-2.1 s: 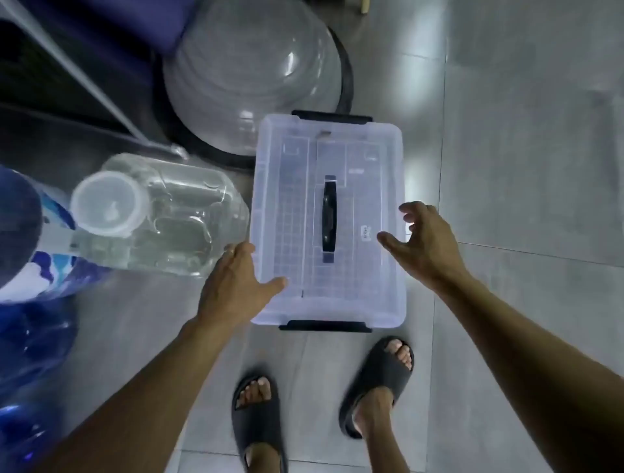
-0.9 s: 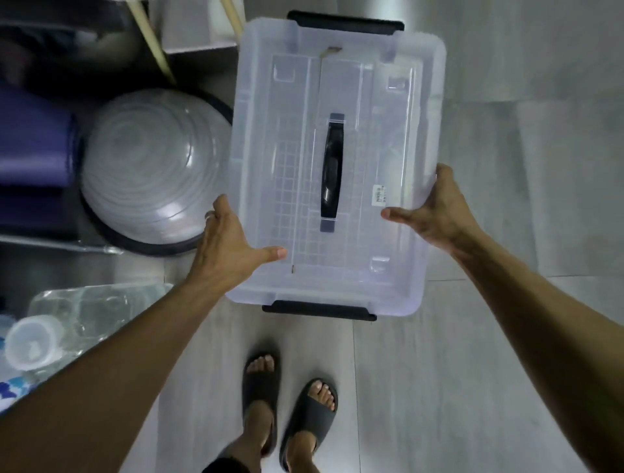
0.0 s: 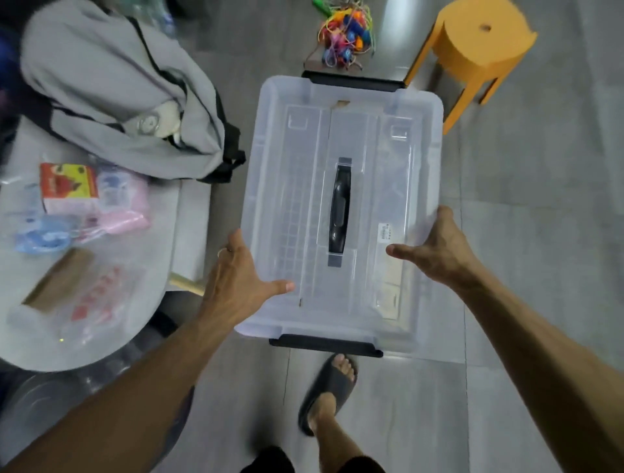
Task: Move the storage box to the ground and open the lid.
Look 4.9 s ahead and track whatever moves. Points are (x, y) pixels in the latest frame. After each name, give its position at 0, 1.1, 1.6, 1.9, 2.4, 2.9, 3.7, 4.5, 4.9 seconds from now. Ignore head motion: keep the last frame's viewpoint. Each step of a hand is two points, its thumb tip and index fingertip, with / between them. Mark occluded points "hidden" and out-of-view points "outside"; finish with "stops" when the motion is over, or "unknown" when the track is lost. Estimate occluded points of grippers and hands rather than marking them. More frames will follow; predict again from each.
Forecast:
clear plastic storage box: (337, 216) (299, 13) (249, 22) (237, 33) (237, 38) (242, 28) (240, 6) stops
clear box lid with black handle: (340, 211) (298, 13) (248, 23) (235, 33) (233, 40) (240, 27) (247, 12) (245, 13) outside
left hand: (297, 284)/(243, 231) (305, 27)/(260, 28) (255, 33)/(218, 38) (240, 44)/(204, 50) (262, 15)/(223, 12) (270, 5)/outside (217, 35)/(222, 44) (232, 29)/(217, 41) (224, 24)/(224, 41)
right hand: (385, 245)/(424, 208) outside (274, 6)/outside (256, 15)/(259, 0) outside outside (237, 11)/(233, 3) (244, 1)/outside outside

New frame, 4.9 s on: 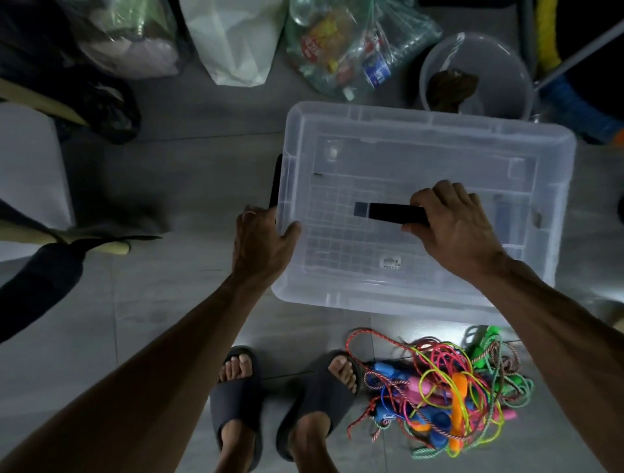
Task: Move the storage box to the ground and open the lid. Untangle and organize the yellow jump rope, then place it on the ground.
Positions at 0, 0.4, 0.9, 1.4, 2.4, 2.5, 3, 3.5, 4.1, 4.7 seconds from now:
clear box lid with black handle: (421, 213) (324, 195) (284, 220) (219, 217) stops
yellow jump rope with orange handles: (455, 405) (455, 405) (455, 405) (455, 405) (455, 405) (455, 405) (455, 405) (448, 408) outside outside
left hand: (300, 219)/(283, 220) (232, 265)/(206, 224) (281, 267)/(264, 231) (289, 256)/(270, 217) outside/(564, 438) outside outside/(499, 458) (453, 431)/(441, 406) outside outside
right hand: (409, 226)/(421, 207) (273, 201)/(287, 177) (281, 204)/(275, 189) (288, 224)/(305, 188) outside outside (587, 444)/(581, 413) (451, 375)/(459, 366) outside outside

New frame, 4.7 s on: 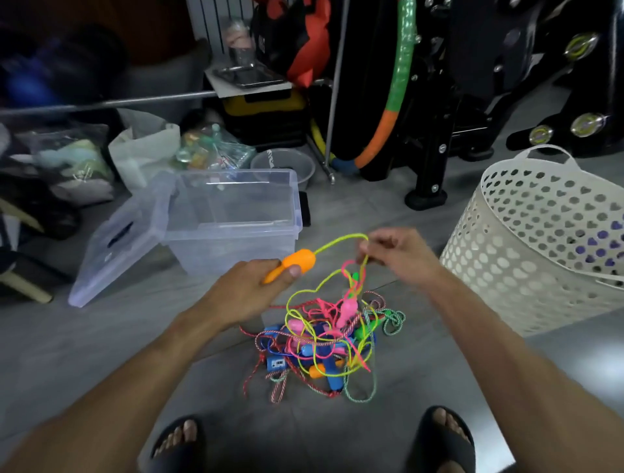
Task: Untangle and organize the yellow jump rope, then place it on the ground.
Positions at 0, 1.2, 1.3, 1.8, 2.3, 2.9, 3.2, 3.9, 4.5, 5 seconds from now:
yellow jump rope with orange handles: (327, 273) (324, 252) (319, 253) (387, 217) (491, 201) (493, 211) (456, 244) (405, 232) (369, 285) (344, 258)
pink jump rope with pink handles: (336, 320) (336, 320) (336, 320) (361, 290) (409, 298) (378, 311) (369, 302) (359, 279) (359, 295) (321, 279)
left hand: (298, 267)/(280, 290) (340, 267)/(329, 251) (336, 269)/(327, 244) (374, 275)/(361, 258) (432, 292)/(423, 274) (420, 275)/(415, 284) (392, 263)/(394, 268) (371, 213)/(373, 222) (375, 255)/(373, 264) (310, 215)/(314, 229)
right hand: (358, 246)/(356, 252) (327, 224)/(313, 223) (319, 235)/(315, 232) (396, 209)/(388, 190) (506, 186)/(499, 187) (503, 191)/(498, 198) (496, 222)/(494, 216) (414, 228)/(431, 211) (368, 273)/(348, 221) (436, 232)/(440, 250)

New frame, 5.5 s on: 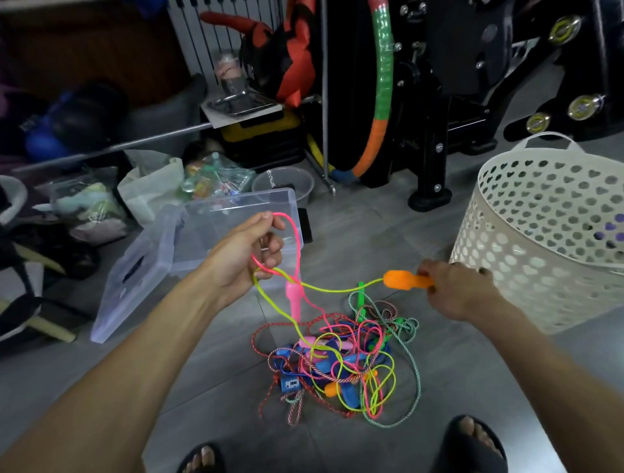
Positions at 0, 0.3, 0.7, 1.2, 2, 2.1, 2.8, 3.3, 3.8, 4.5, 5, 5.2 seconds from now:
yellow jump rope with orange handles: (331, 291) (318, 303) (311, 316) (328, 304) (352, 272) (358, 266) (349, 316) (269, 266) (225, 277) (213, 283) (185, 260) (187, 264)
pink jump rope with pink handles: (295, 293) (309, 289) (297, 270) (279, 278) (317, 319) (318, 315) (323, 355) stops
left hand: (273, 216)/(283, 228) (284, 213)/(299, 222) (250, 218)/(262, 224) (239, 209)/(254, 213) (294, 264)/(302, 266) (282, 269)/(291, 270) (373, 297)/(372, 320) (244, 234)/(269, 226) (198, 238)/(193, 215) (190, 250)/(190, 268) (169, 261)/(169, 274) (169, 260)/(169, 274)
right hand: (431, 287)/(420, 275) (343, 301)/(328, 283) (343, 291)/(329, 299) (332, 308)/(342, 326) (438, 224)/(430, 238) (457, 224)/(449, 227) (363, 245)/(358, 244) (348, 289)/(358, 295) (298, 278)/(297, 292) (289, 303)/(282, 288) (278, 229)/(276, 227) (281, 241)/(277, 247)

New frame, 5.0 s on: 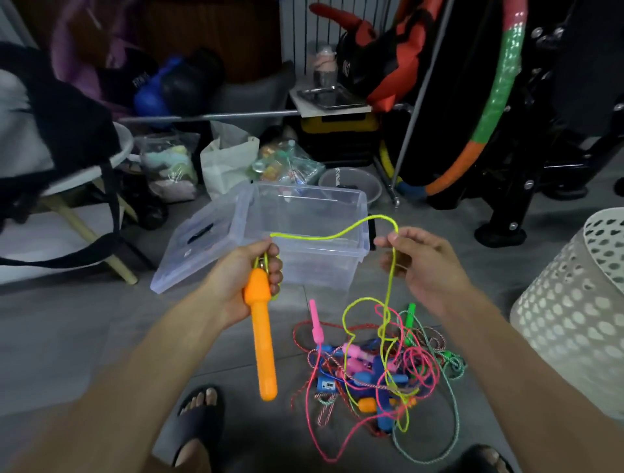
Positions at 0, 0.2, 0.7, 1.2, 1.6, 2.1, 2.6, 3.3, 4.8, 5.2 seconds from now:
yellow jump rope with orange handles: (293, 244) (290, 248) (277, 274) (312, 301) (319, 299) (276, 255) (292, 269) (306, 301) (291, 276) (292, 275)
left hand: (275, 241)/(277, 253) (277, 240)/(277, 254) (282, 232)/(291, 212) (322, 297)/(341, 290) (343, 271)/(361, 294) (267, 221)/(288, 225) (294, 231)/(298, 248) (334, 278)/(343, 290) (315, 262)/(334, 261) (311, 251)/(310, 231)
right hand: (387, 235)/(388, 233) (381, 247)/(375, 252) (337, 297)/(336, 309) (353, 267)/(346, 251) (353, 258)/(350, 260) (377, 279)/(382, 273) (397, 262)/(389, 270) (345, 296)/(346, 292) (393, 253)/(391, 264) (316, 323)/(312, 328)

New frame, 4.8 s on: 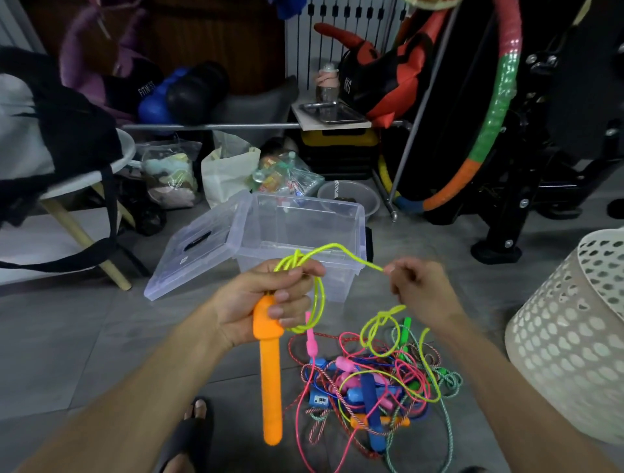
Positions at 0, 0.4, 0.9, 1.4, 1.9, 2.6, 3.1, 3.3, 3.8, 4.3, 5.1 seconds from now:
yellow jump rope with orange handles: (288, 288) (288, 287) (302, 305) (284, 282) (296, 299) (287, 307) (269, 270) (256, 266) (275, 281) (308, 317) (284, 282)
left hand: (312, 275)/(331, 274) (308, 264)/(307, 243) (328, 300)/(334, 297) (299, 272)/(300, 292) (324, 279)/(324, 300) (319, 274)/(348, 282) (280, 240)/(292, 217) (259, 230)/(266, 212) (295, 282)/(293, 243) (331, 281)/(360, 318) (292, 248)/(308, 251)
right hand: (390, 267)/(387, 279) (311, 336)/(307, 341) (347, 317)/(335, 290) (379, 304)/(400, 319) (351, 320)/(348, 313) (311, 316)/(302, 300) (327, 329)/(327, 324) (339, 325)/(336, 326) (362, 309)/(354, 301) (350, 277)/(351, 282) (427, 264)/(425, 266)

